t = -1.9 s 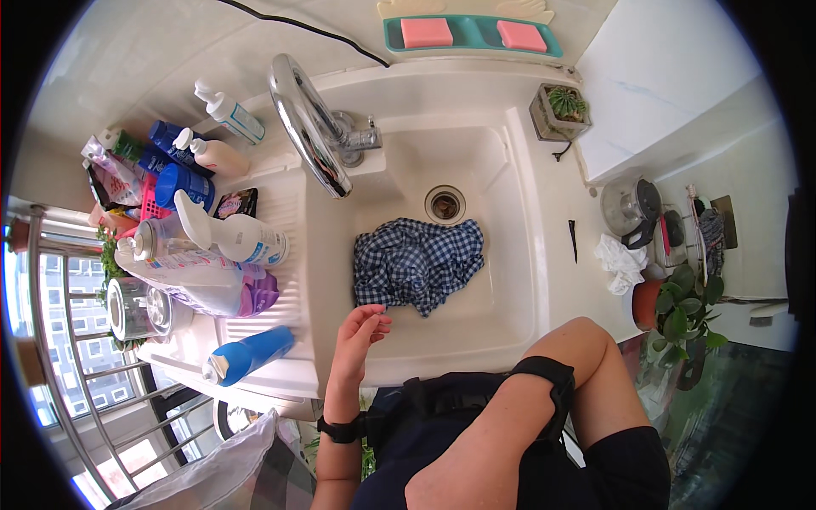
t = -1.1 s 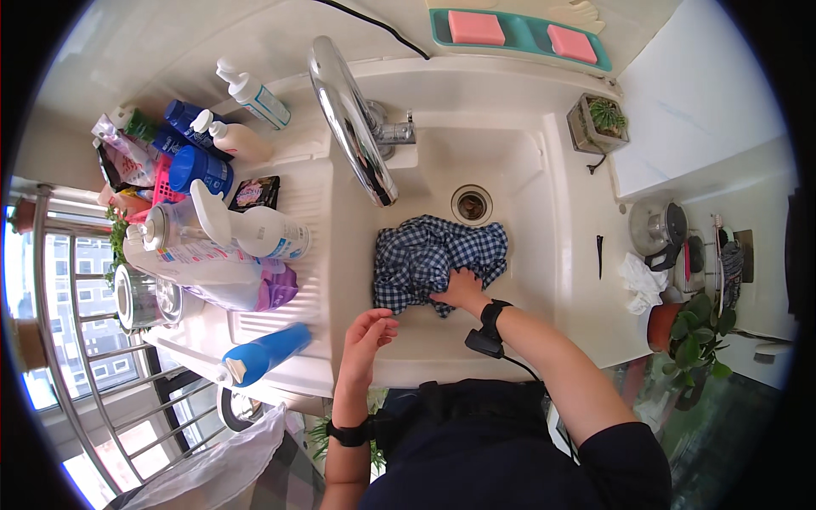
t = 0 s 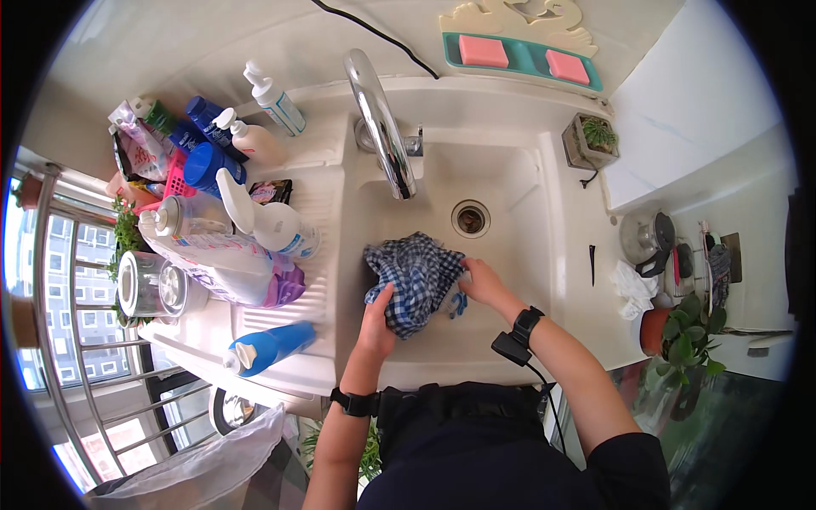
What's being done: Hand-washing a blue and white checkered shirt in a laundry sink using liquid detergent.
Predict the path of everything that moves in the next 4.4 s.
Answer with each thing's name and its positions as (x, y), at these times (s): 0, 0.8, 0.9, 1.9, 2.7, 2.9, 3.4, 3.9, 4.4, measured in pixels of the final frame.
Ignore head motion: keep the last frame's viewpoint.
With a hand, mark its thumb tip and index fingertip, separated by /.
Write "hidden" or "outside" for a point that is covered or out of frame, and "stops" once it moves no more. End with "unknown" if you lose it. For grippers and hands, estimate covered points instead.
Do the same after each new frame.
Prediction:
blue and white checkered garment: (413, 280) (426, 268) (427, 266) (428, 279) (431, 288) (418, 272) (433, 284) (446, 284) (428, 286)
left hand: (390, 287)/(400, 279) (393, 297)/(378, 276) (396, 297)/(377, 273) (397, 278)/(430, 258) (409, 258)/(407, 251) (412, 254)/(426, 258) (407, 253)/(416, 255) (449, 304)/(432, 247) (476, 306)/(466, 281)
right hand: (456, 278)/(461, 259) (465, 246)/(457, 245) (465, 243)/(456, 243) (464, 275)/(437, 273) (441, 261)/(436, 242) (427, 263)/(429, 253) (458, 243)/(450, 247) (460, 262)/(451, 250) (433, 272)/(432, 262)

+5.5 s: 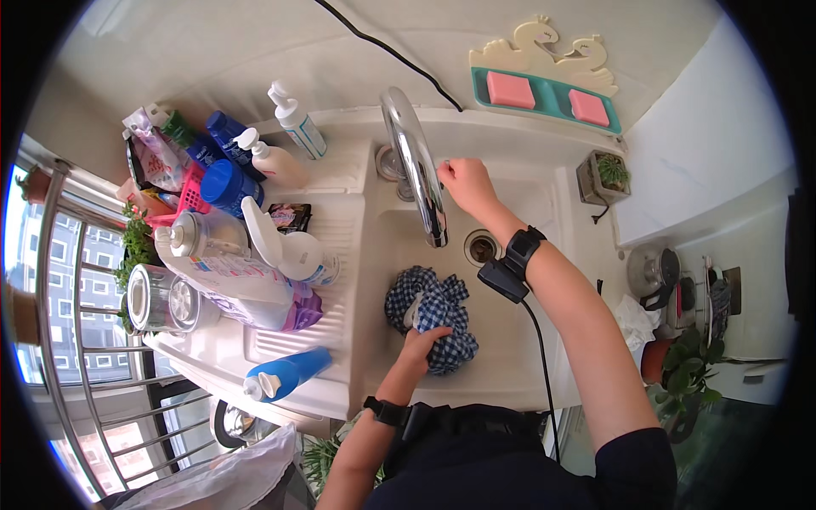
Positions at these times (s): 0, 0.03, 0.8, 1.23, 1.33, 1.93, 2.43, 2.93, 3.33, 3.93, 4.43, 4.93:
blue and white checkered garment: (435, 314) (434, 314) (434, 311) (434, 303) (440, 292) (447, 280) (436, 292) (436, 288) (466, 275) (483, 272) (490, 264) (451, 303)
left hand: (448, 330)/(441, 326) (448, 330)/(441, 326) (451, 328)/(446, 324) (443, 317)/(437, 300) (445, 305)/(441, 282) (444, 283)/(436, 265) (407, 259)/(413, 276) (392, 265)/(403, 270) (430, 282)/(413, 276) (431, 276)/(417, 245) (452, 273)/(452, 269) (398, 251)/(417, 254)
right hand: (441, 165)/(451, 177) (442, 166)/(452, 177) (446, 172)/(454, 182) (450, 237)/(451, 245) (455, 257)/(455, 257) (464, 253)/(457, 243) (447, 245)/(438, 239) (457, 235)/(453, 229) (528, 218)/(518, 216) (560, 224)/(551, 218) (548, 215)/(537, 210) (424, 258)/(428, 246)

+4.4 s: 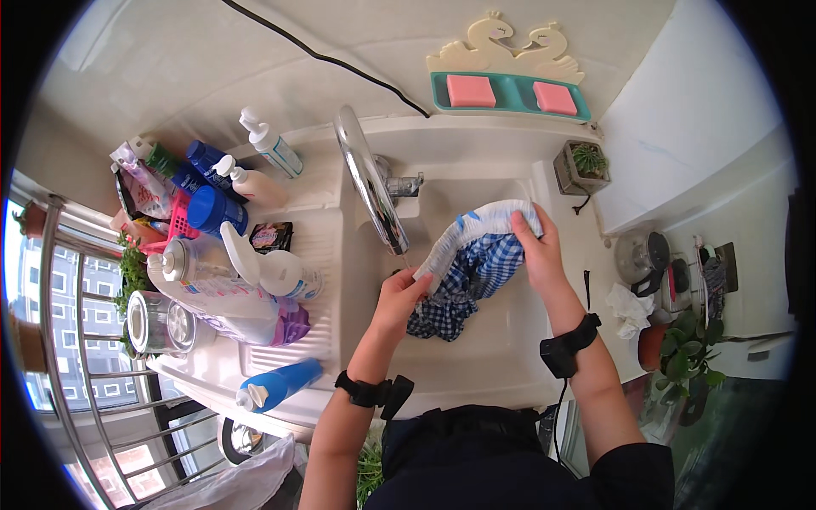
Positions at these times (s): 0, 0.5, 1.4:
blue and white checkered garment: (468, 265) (434, 306) (432, 297)
left hand: (433, 277)/(434, 273) (378, 259)/(397, 261) (389, 272)/(396, 280)
right hand: (521, 212)/(511, 207) (401, 264)/(405, 252) (426, 252)/(427, 256)

